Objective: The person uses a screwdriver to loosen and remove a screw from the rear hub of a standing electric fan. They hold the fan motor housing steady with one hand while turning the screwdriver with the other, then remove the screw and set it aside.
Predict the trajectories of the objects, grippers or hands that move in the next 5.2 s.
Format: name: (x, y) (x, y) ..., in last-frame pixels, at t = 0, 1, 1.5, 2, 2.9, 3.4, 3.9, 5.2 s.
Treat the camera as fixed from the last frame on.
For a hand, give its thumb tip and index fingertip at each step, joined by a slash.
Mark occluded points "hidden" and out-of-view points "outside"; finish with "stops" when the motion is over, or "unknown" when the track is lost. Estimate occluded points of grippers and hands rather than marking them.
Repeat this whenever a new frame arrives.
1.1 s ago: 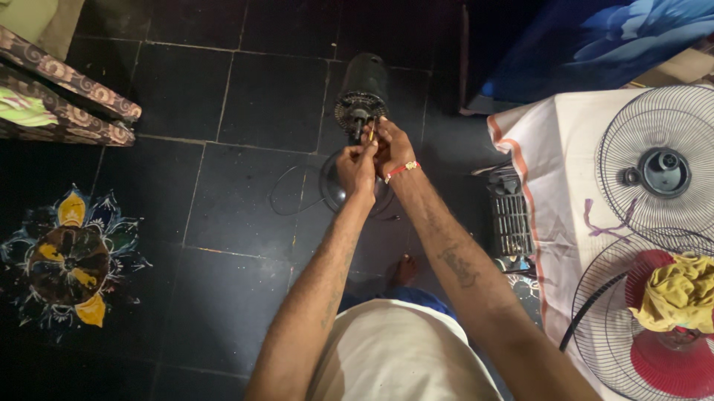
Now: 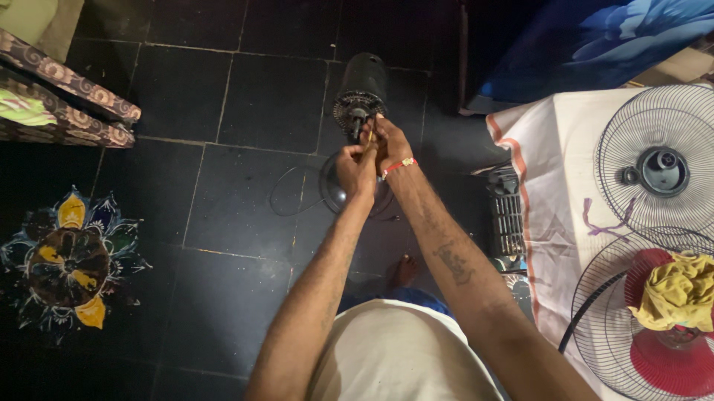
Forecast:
yellow-handled screwdriver: (369, 136) (365, 139) (366, 138) (364, 137) (364, 144) (358, 157) (365, 166) (361, 182)
small metal screw: hidden hidden hidden hidden hidden hidden (387, 175) (387, 193)
left hand: (374, 141)/(367, 150) (368, 139)/(363, 152) (368, 143)/(362, 152) (364, 138)/(359, 150) (362, 146)/(358, 156) (351, 167)/(353, 174) (378, 178)/(378, 166) (377, 194)/(377, 195)
right hand: (380, 116)/(374, 123) (378, 115)/(380, 124) (380, 115)/(380, 122) (381, 116)/(377, 120) (378, 116)/(384, 128) (387, 144)/(384, 146) (393, 183)/(391, 179) (394, 196)/(386, 198)

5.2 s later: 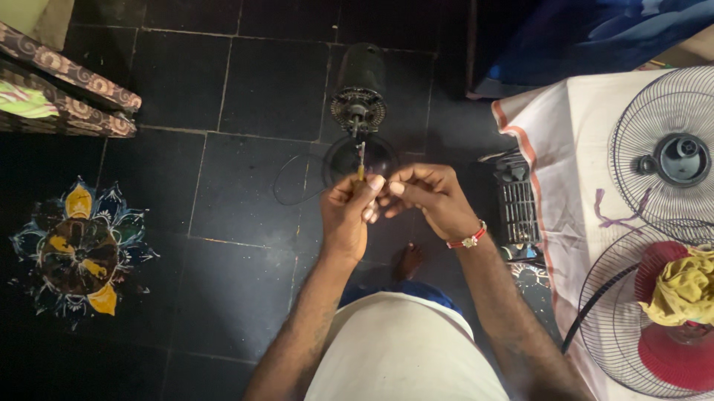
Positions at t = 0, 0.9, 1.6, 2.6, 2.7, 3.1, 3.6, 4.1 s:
yellow-handled screwdriver: (360, 170) (394, 105) (383, 105) (371, 110) (371, 113) (365, 137) (366, 162) (378, 155)
small metal screw: (387, 182) (426, 119) (424, 109) (410, 111) (410, 112) hidden hidden hidden
left hand: (377, 182)/(377, 183) (395, 116)/(417, 108) (413, 119)/(419, 100) (399, 123)/(402, 111) (401, 124)/(402, 113) (401, 141)/(399, 131) (408, 157)/(410, 141) (416, 155)/(407, 138)
right hand: (395, 185)/(387, 187) (438, 116)/(429, 118) (437, 116)/(427, 114) (425, 111)/(406, 117) (424, 111)/(406, 117) (419, 130)/(409, 125) (421, 143)/(417, 135) (433, 136)/(420, 132)

